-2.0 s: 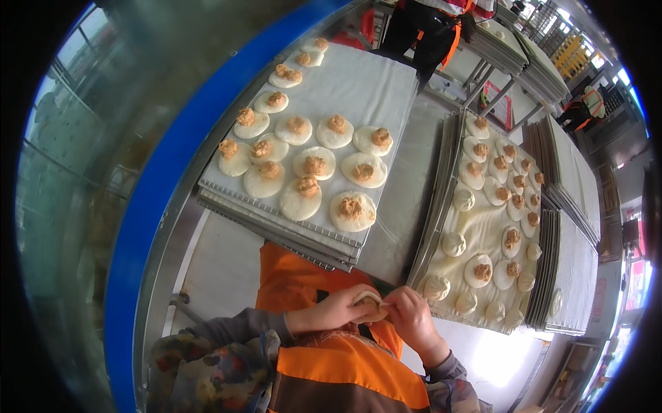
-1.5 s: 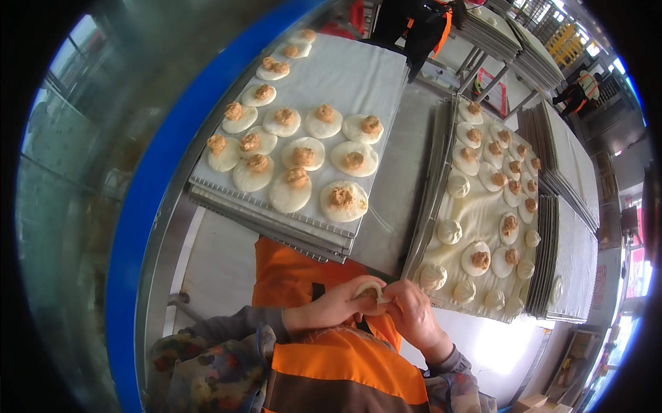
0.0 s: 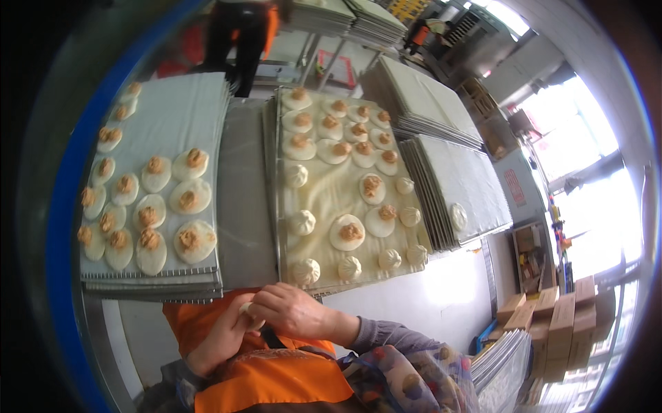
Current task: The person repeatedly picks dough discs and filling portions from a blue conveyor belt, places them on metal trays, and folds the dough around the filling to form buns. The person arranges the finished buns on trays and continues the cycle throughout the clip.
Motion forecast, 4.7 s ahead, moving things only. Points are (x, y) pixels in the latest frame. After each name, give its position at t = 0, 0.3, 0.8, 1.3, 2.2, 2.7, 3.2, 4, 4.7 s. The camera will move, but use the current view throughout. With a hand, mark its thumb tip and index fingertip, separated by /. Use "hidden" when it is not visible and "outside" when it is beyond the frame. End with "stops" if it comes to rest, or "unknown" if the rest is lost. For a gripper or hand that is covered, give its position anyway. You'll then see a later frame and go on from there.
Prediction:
filled dough bun: (247, 311) (246, 312) (256, 310) (253, 310) (251, 318) (252, 312) (280, 278) (332, 177) (332, 177)
left hand: (254, 317)/(261, 301) (250, 304)/(252, 291) (229, 287)/(256, 290) (236, 294)/(264, 298) (232, 300)/(258, 301) (230, 288)/(264, 300) (252, 261)/(273, 248) (269, 242)/(285, 235) (296, 256)/(301, 237)
right hand: (266, 322)/(256, 309) (262, 319)/(256, 303) (264, 310)/(255, 299) (263, 312)/(257, 304) (264, 315)/(254, 309) (268, 320)/(261, 313) (285, 296)/(277, 254) (374, 180)/(384, 175) (372, 183)/(367, 169)

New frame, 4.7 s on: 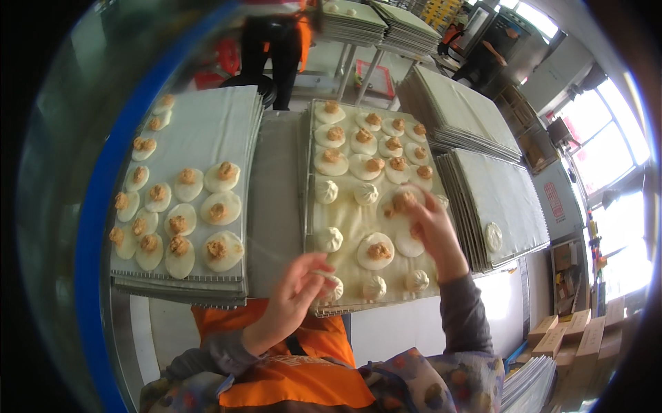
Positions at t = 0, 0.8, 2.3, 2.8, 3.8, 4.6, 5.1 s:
filled dough bun: (405, 203) (301, 305) (289, 318) (284, 311) (285, 317) (280, 311) (278, 312)
left hand: (321, 275)/(329, 255) (309, 309)/(305, 288) (298, 317)/(304, 296) (285, 309)/(290, 287) (288, 309)/(296, 288) (268, 288)/(298, 293) (262, 292)/(297, 292)
right hand: (405, 202)/(401, 187) (322, 306)/(321, 294) (306, 321)/(292, 310) (304, 315)/(291, 301) (300, 317)/(287, 306) (303, 311)/(291, 299) (303, 311)/(293, 306)

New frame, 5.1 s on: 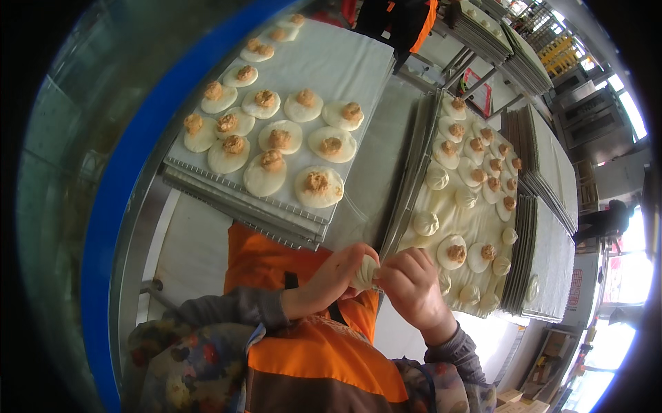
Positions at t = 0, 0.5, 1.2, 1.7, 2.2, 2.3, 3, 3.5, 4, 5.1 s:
filled dough bun: (365, 273) (361, 277) (358, 293) (377, 272) (450, 254) (491, 221) stops
filled dough bun: (452, 252) (452, 252) (452, 252) (452, 252) (452, 252) (452, 252) (449, 253) (450, 264) (384, 266) (373, 275)
left hand: (358, 246)/(379, 259) (357, 259)/(375, 265) (367, 248)/(373, 305) (361, 240)/(384, 265) (418, 239)/(433, 244) (418, 244)/(428, 247) (414, 266)/(420, 274) (424, 268)/(427, 246) (392, 273)/(391, 247) (379, 274)/(383, 249)
right hand: (382, 281)/(382, 272) (379, 284)/(376, 272) (377, 306)/(373, 286) (391, 284)/(390, 267) (436, 272)/(450, 232) (479, 231)/(492, 209) (447, 258)/(459, 240) (448, 274)/(446, 238) (402, 271)/(405, 261) (392, 276)/(392, 263)

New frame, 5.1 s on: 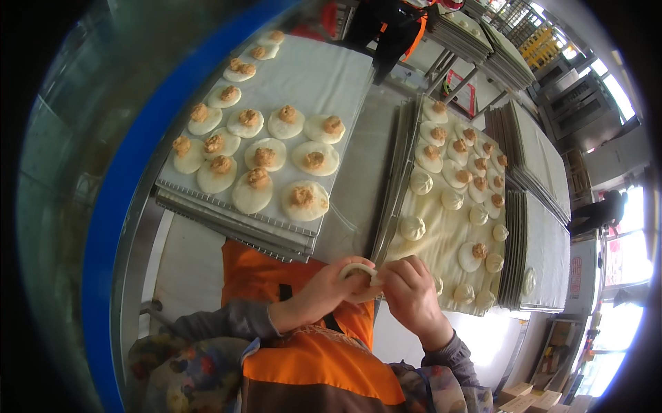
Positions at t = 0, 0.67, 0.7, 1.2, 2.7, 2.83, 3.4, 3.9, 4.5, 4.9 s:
filled dough bun: (361, 282) (363, 282) (363, 281) (364, 286) (357, 276) (356, 276) (352, 278) (348, 282) (360, 271) (373, 287)
left hand: (369, 281)/(372, 257) (365, 290)/(380, 275) (364, 287)/(378, 271) (360, 287)/(376, 268) (350, 250)/(370, 257) (350, 250)/(370, 256) (347, 254)/(363, 263) (348, 243)/(361, 280) (348, 252)/(364, 259) (362, 250)/(381, 281)
right hand: (381, 282)/(380, 270) (376, 290)/(376, 274) (378, 287)/(377, 273) (377, 289)/(373, 275) (368, 279)/(371, 270) (367, 283)/(371, 271) (367, 281)/(372, 274) (364, 289)/(364, 278) (369, 282)/(374, 270) (379, 311)/(380, 292)

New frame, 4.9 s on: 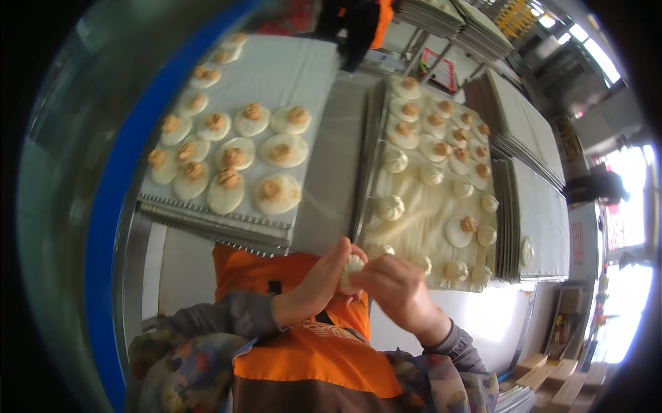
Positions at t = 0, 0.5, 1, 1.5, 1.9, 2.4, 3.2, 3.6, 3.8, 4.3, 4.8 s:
filled dough bun: (352, 273) (429, 228) (421, 223) stops
filled dough bun: (460, 230) (460, 230) (456, 231) (455, 233) (456, 238) (366, 261) (348, 274) (345, 276) (338, 272) (341, 277) (344, 275)
left hand: (335, 236)/(362, 266) (356, 240)/(379, 243) (355, 244)/(376, 255) (363, 253)/(380, 264) (359, 254)/(377, 262) (361, 250)/(372, 245) (355, 282)/(354, 257) (350, 277)/(350, 259) (346, 273)/(348, 256) (343, 272)/(351, 263) (349, 272)/(353, 247)
right hand: (361, 298)/(357, 277) (416, 243)/(423, 213) (472, 219)/(474, 211) (464, 229)/(465, 226) (458, 240)/(466, 228) (381, 268)/(381, 248) (370, 271)/(371, 259) (359, 278)/(361, 270) (364, 272)/(363, 269) (364, 279)/(360, 269) (364, 271)/(361, 259)

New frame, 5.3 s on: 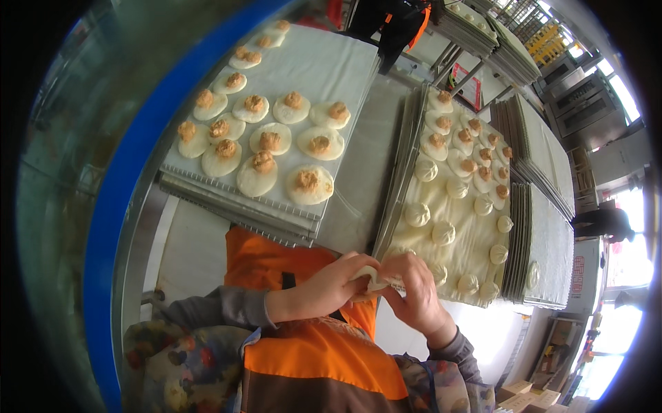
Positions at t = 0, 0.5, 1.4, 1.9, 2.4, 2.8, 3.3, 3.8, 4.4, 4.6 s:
filled dough bun: (368, 281) (367, 268) (363, 270) (363, 269) (368, 265) (364, 270) (350, 267) (349, 280) (359, 268) (365, 274)
left hand: (364, 279)/(375, 267) (364, 275)/(377, 253) (358, 238)/(379, 254) (357, 239)/(376, 253) (359, 241)/(376, 256) (356, 242)/(375, 257) (350, 251)/(364, 248) (348, 236)/(361, 287) (345, 246)/(365, 259) (359, 246)/(374, 267)
right hand: (381, 285)/(378, 271) (383, 276)/(385, 263) (379, 273)/(377, 260) (375, 273)/(376, 262) (378, 267)/(381, 262) (377, 268)/(382, 265) (369, 273)/(373, 265) (365, 289)/(363, 277) (375, 279)/(373, 271) (378, 297)/(378, 281)

